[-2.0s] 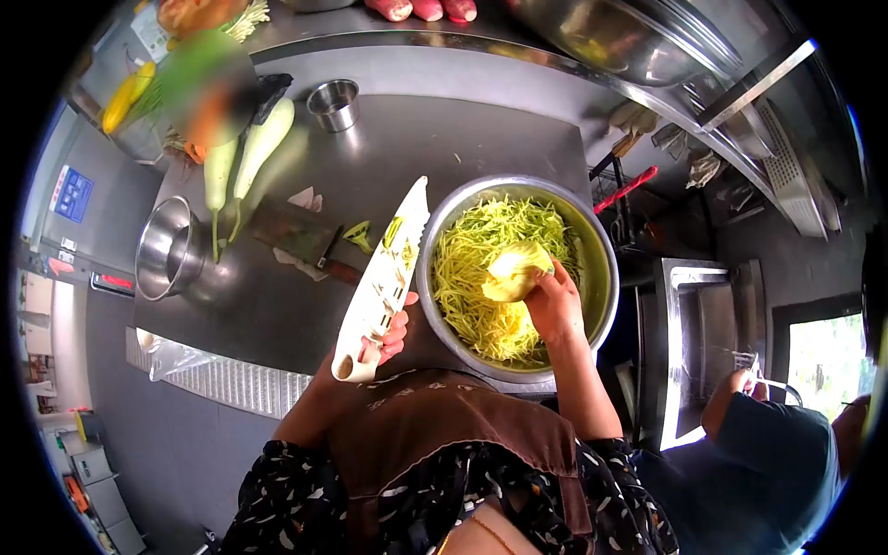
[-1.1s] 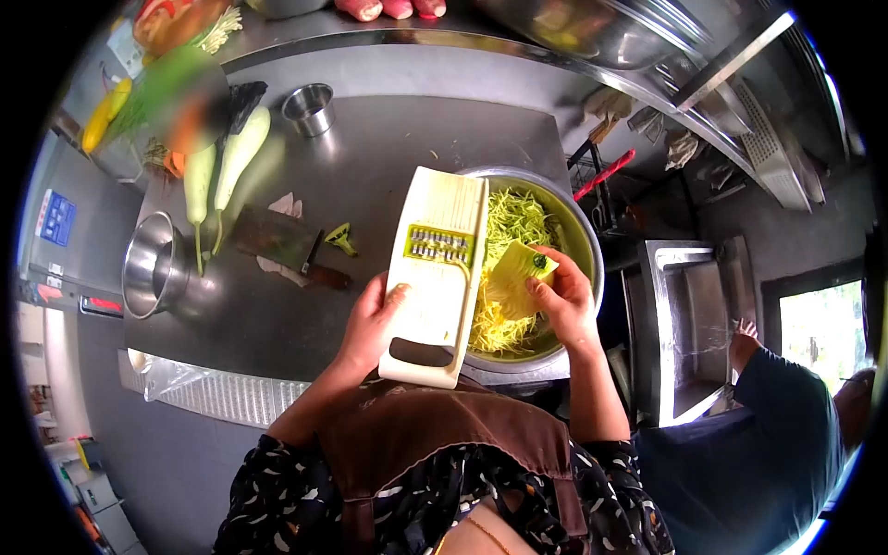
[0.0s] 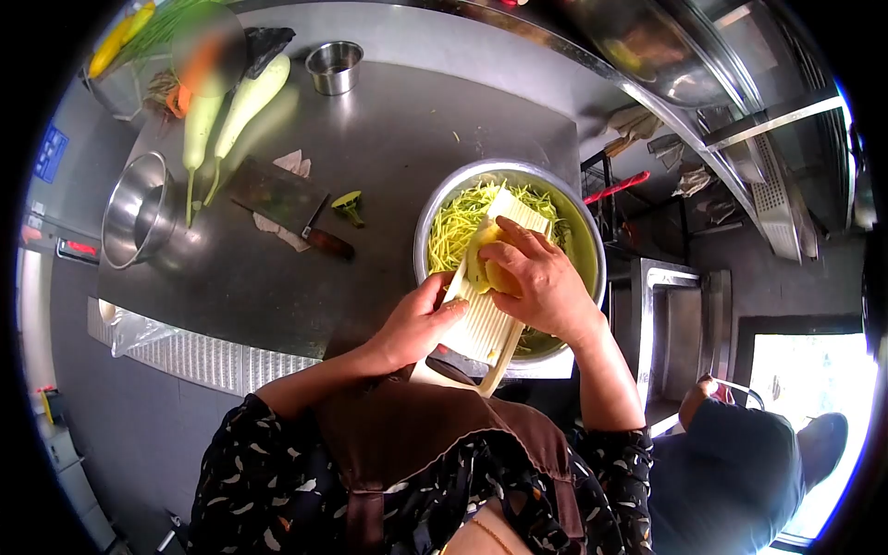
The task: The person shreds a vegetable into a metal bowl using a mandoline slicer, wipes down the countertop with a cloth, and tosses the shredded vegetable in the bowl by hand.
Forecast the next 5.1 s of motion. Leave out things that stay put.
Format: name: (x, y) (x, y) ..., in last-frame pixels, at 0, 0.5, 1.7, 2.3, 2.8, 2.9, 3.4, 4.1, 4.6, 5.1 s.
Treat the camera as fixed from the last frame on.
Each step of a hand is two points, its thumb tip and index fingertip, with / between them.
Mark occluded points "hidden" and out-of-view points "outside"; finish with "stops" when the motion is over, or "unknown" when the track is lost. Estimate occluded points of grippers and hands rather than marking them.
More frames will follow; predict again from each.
cream plastic mandoline slicer: (486, 294) (468, 298) (478, 302) (487, 303) (484, 292) (485, 300) (484, 294) (539, 353) (524, 328) (348, 278)
yellow squash chunk: (493, 259) (468, 266) (503, 255) (513, 229) (478, 299) (505, 270) (601, 304) (550, 549) (601, 533) hidden
left hand: (466, 304)/(465, 283) (454, 307)/(452, 290) (457, 318)/(456, 278) (461, 318)/(462, 283) (458, 311)/(458, 280) (461, 317)/(463, 287) (464, 295)/(469, 277) (522, 359)/(518, 346) (506, 343)/(501, 325) (339, 302)/(380, 292)
right hand: (502, 287)/(487, 248) (487, 282)/(474, 262) (522, 272)/(509, 258) (525, 243)/(526, 236) (508, 314)/(494, 299) (529, 284)/(511, 272) (606, 288)/(598, 271) (546, 544)/(547, 540) (569, 415)/(563, 410) (488, 330)/(481, 326)

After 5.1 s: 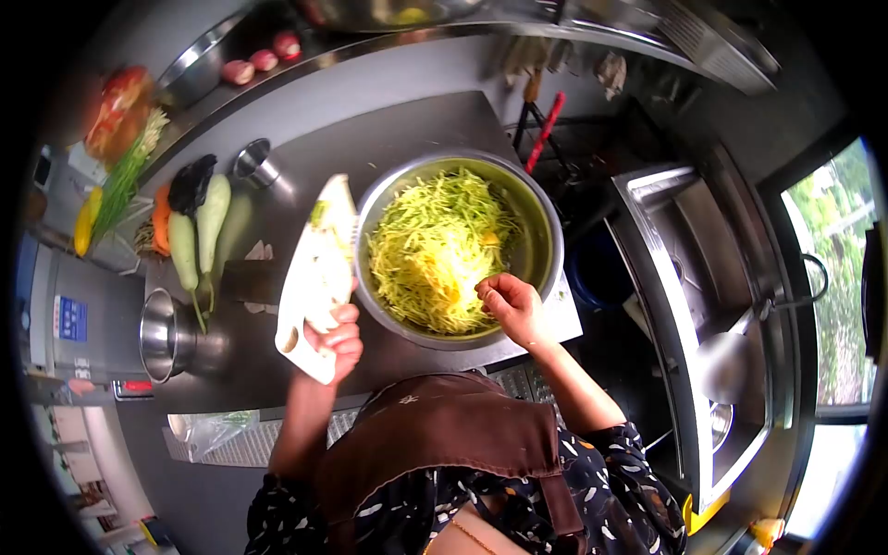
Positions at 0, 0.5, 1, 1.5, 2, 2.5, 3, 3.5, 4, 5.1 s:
cream plastic mandoline slicer: (319, 277) (331, 298) (330, 308) (366, 317) (348, 285) (251, 332) (243, 374) (247, 369) (237, 383) (229, 366)
left hand: (317, 300)/(356, 283) (337, 332)/(377, 327) (330, 338)/(373, 333) (348, 352)/(388, 340) (331, 304)/(351, 308) (249, 360)/(274, 340) (246, 395)/(257, 381) (239, 387)/(256, 382) (237, 401)/(247, 387) (223, 382)/(237, 377)
right hand: (483, 292)/(479, 291) (374, 288)/(353, 263) (401, 286)/(400, 278) (421, 278)/(426, 274) (447, 305)/(452, 302) (415, 341)/(395, 300) (468, 270)/(469, 265) (473, 253)/(478, 249) (445, 227)/(457, 229) (287, 315)/(282, 290)

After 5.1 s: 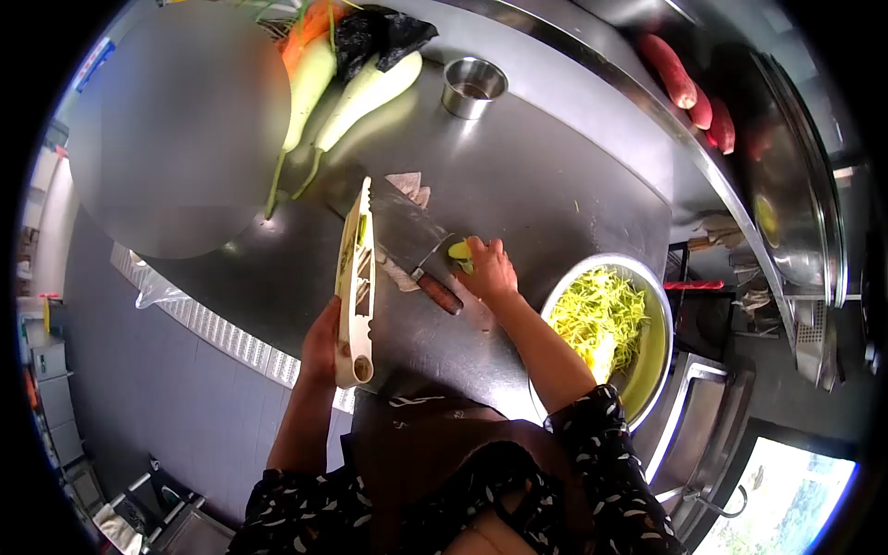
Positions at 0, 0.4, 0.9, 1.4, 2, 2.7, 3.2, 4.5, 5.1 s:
cream plastic mandoline slicer: (357, 280) (410, 291) (614, 495) (601, 539) (419, 405) (284, 305) (310, 283) (483, 275) (512, 259)
green squash end scrap: (462, 254) (584, 317) outside outside hidden hidden hidden hidden hidden
left hand: (333, 295)/(358, 302) (380, 318)/(407, 319) (605, 506)/(610, 490) (587, 550)/(592, 535) (404, 424)/(439, 414) (257, 322)/(274, 327) (284, 301)/(294, 296) (479, 309)/(479, 268) (469, 367)/(485, 317)
right hand: (458, 268)/(473, 239) (580, 358)/(595, 319) outside outside (580, 499)/(566, 505) (429, 298)/(441, 283) (428, 321)/(442, 300) (483, 326)/(476, 330) (488, 349)/(477, 365)

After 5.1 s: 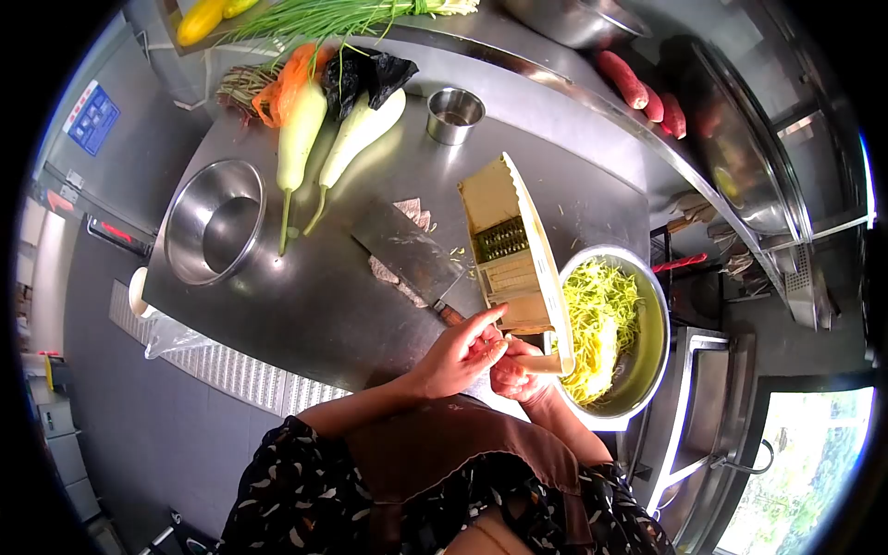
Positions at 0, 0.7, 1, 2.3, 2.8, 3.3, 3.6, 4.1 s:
cleaver with wooden handle: (413, 258) (413, 258) (413, 258) (405, 252) (508, 231) (487, 243) (499, 247) (551, 272)
beige wiping cloth: (405, 253) (405, 253) (405, 253) (405, 253) (415, 252) (334, 243) (277, 305) (390, 298)
left hand: (498, 351)/(503, 309) (459, 323)/(464, 282) (415, 324)/(409, 295) (347, 269)/(335, 257) (410, 272)/(409, 253) (332, 270)/(334, 260) (254, 317)/(248, 305) (397, 335)/(387, 303)
right hand: (508, 339)/(502, 352) (863, 295)/(864, 271) unknown

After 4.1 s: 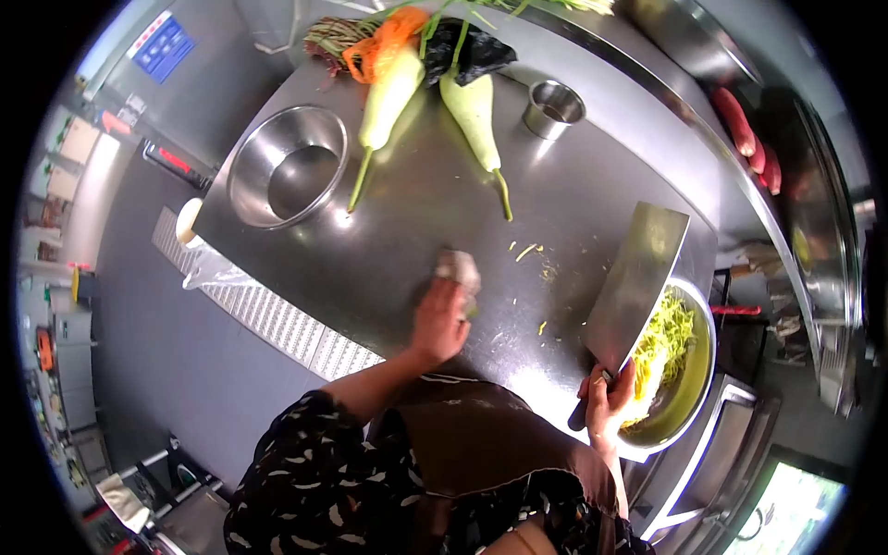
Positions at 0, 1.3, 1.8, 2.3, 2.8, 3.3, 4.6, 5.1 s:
large metal bowl of shredded squash: (658, 364) (658, 364) (658, 364) (658, 364) (659, 367) (631, 333) (446, 282) (446, 282)
cleaver with wooden handle: (634, 294) (693, 361) (658, 345) (568, 309) (560, 337) hidden (642, 334) (507, 312)
beige wiping cloth: (459, 279) (606, 238) (547, 339) (544, 390) stops
left hand: (463, 319)/(460, 286) (588, 254)/(602, 255) (531, 328)/(550, 324) (532, 370)/(538, 357) (616, 352)/(611, 333) (558, 349)/(556, 327) (645, 307)/(643, 294) (578, 240)/(563, 214)
right hand: (594, 377)/(612, 351) (633, 421)/(654, 406) (606, 417)/(629, 400) (558, 380)/(566, 357) (625, 450)/(609, 436) (614, 431)/(620, 424) (613, 402)/(616, 392) (542, 386)/(533, 358)

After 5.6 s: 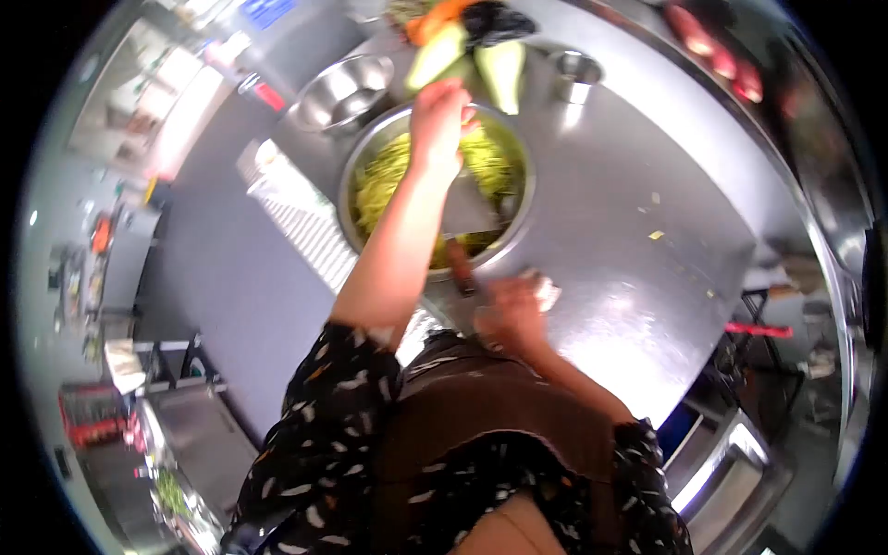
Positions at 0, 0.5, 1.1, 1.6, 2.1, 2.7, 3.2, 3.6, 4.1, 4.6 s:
beige wiping cloth: (527, 298) (623, 295) (673, 198) (692, 321) (702, 259) (688, 253) (560, 310) (540, 310) (670, 438) (552, 363)
left hand: (467, 92)/(461, 85) (507, 327)/(517, 317) (519, 306)/(525, 298) (555, 318)/(559, 313) (547, 318)/(551, 309) (528, 333)/(535, 322) (476, 321)/(484, 308) (459, 337)/(466, 327) (500, 358)/(511, 351) (523, 369)/(532, 363)
right hand: (481, 311)/(493, 287) (623, 287)/(628, 272) (659, 189)/(679, 180) (694, 335)/(713, 319) (701, 278)/(713, 255) (687, 264)/(697, 247) (563, 342)/(563, 319) (521, 332)/(533, 309) (675, 441)/(683, 436) (528, 387)/(538, 377)

